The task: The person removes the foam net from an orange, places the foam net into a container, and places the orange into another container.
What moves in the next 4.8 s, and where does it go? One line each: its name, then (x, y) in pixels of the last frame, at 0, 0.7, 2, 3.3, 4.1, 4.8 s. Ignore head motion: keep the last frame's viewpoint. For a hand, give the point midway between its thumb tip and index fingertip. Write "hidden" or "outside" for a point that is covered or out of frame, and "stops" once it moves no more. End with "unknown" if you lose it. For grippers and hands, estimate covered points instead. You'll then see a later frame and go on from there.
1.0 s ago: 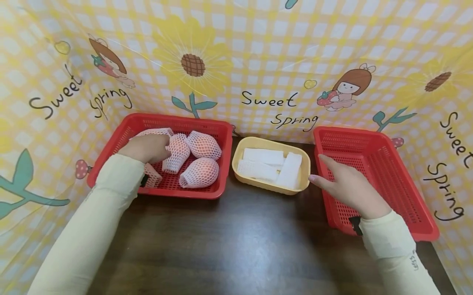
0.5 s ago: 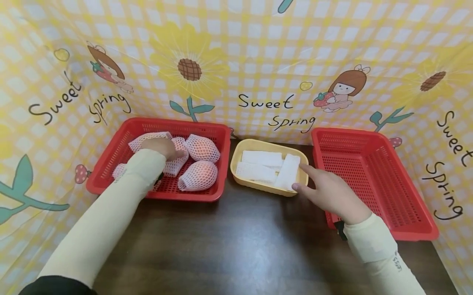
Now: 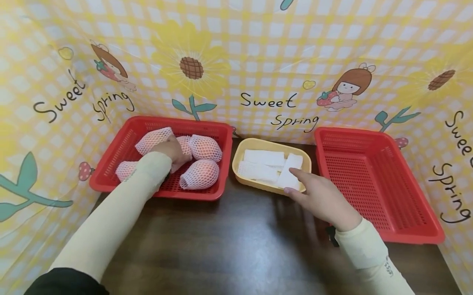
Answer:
orange: (182, 150) (176, 139) (208, 152) (255, 182) (258, 184) (263, 184)
white foam net: (182, 152) (177, 139) (209, 153) (250, 184) (253, 187) (256, 186)
left hand: (174, 148) (169, 138) (202, 153) (239, 183) (240, 189) (239, 182)
right hand: (279, 178) (269, 181) (262, 181) (255, 187) (257, 189) (258, 185)

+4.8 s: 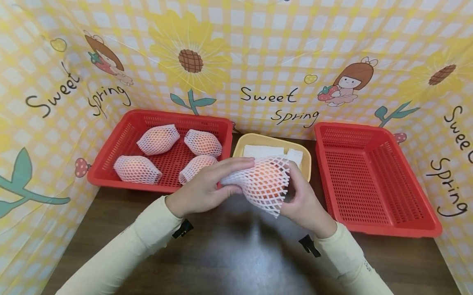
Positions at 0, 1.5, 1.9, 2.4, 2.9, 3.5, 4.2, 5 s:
orange: (266, 180) (285, 178) (298, 169) (335, 148) (354, 138) (342, 138) (332, 148) (332, 150)
white foam net: (259, 183) (255, 177) (252, 175) (252, 177) (252, 178) (252, 182) (250, 185) (252, 186)
left hand: (240, 178) (230, 172) (230, 172) (231, 172) (232, 174) (232, 176) (231, 180) (234, 180)
right hand: (260, 181) (272, 177) (285, 167) (321, 143) (342, 132) (330, 134) (318, 147) (325, 138)

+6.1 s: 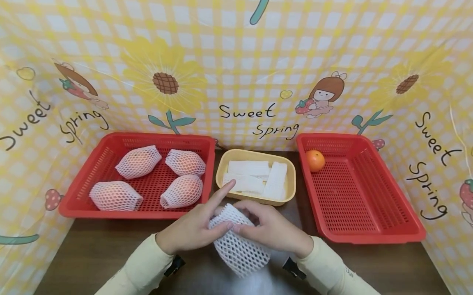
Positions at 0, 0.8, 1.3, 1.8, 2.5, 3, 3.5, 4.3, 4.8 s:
white foam net: (239, 242) (234, 191) (259, 183) (265, 173) (261, 179) (259, 177) (257, 180) stops
left hand: (226, 202) (229, 201) (232, 178) (237, 171) (236, 177) (230, 181) (228, 181) unknown
right hand: (223, 219) (238, 192) (245, 183) (248, 170) (249, 176) (238, 176) (234, 182) (236, 181) (240, 181)

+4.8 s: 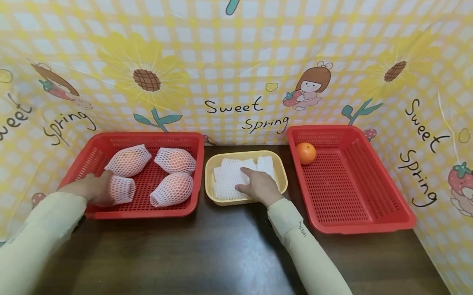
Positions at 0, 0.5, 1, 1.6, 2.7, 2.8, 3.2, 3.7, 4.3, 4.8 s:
orange: (109, 192) (113, 187) (116, 176) (159, 180) (212, 192) (214, 197) (217, 208) (217, 209) (220, 213) (224, 216)
white foam net: (113, 192) (118, 187) (120, 176) (162, 181) (214, 192) (217, 197) (219, 208) (218, 209) (223, 213) (228, 216)
right hand: (230, 177) (231, 175) (234, 169) (198, 185) (213, 187) (214, 191) (218, 201) (238, 208) (242, 205) (233, 214)

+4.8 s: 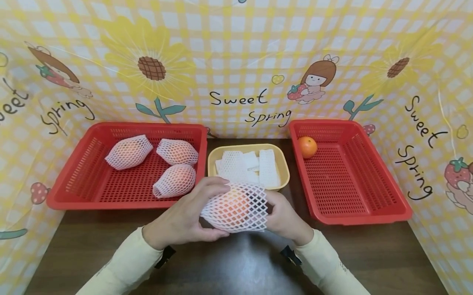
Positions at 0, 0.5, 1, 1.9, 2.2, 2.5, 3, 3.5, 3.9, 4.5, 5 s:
orange: (231, 207) (243, 207) (250, 203) (281, 181) (303, 168) (333, 154) (330, 143) (313, 151) (313, 159) (310, 163) (309, 163)
white foam net: (235, 208) (241, 208) (240, 204) (220, 199) (217, 200) (215, 201) (212, 202) (212, 203) stops
left hand: (221, 211) (224, 210) (217, 205) (196, 197) (195, 198) (192, 201) (190, 201) (189, 202) (192, 202) stops
right hand: (239, 206) (237, 205) (239, 197) (274, 172) (297, 156) (330, 140) (324, 133) (301, 148) (299, 159) (294, 162) (295, 161)

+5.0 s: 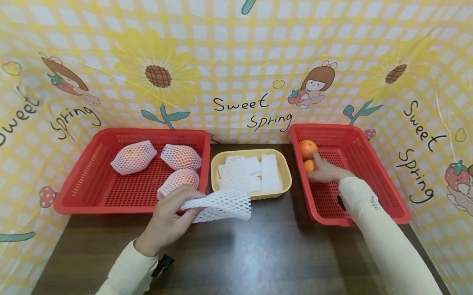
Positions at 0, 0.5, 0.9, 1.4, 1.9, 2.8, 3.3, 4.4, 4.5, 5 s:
white foam net: (220, 206) (221, 206) (221, 208) (225, 217) (235, 230) (246, 167) (247, 169) (244, 175) stops
left hand: (198, 204) (199, 205) (199, 205) (209, 194) (221, 190) (233, 163) (231, 167) (230, 175) (229, 178) (234, 174)
right hand: (296, 165) (296, 163) (298, 161) (274, 162) (225, 201) (244, 169) (244, 169) (240, 174) (239, 178) (238, 178)

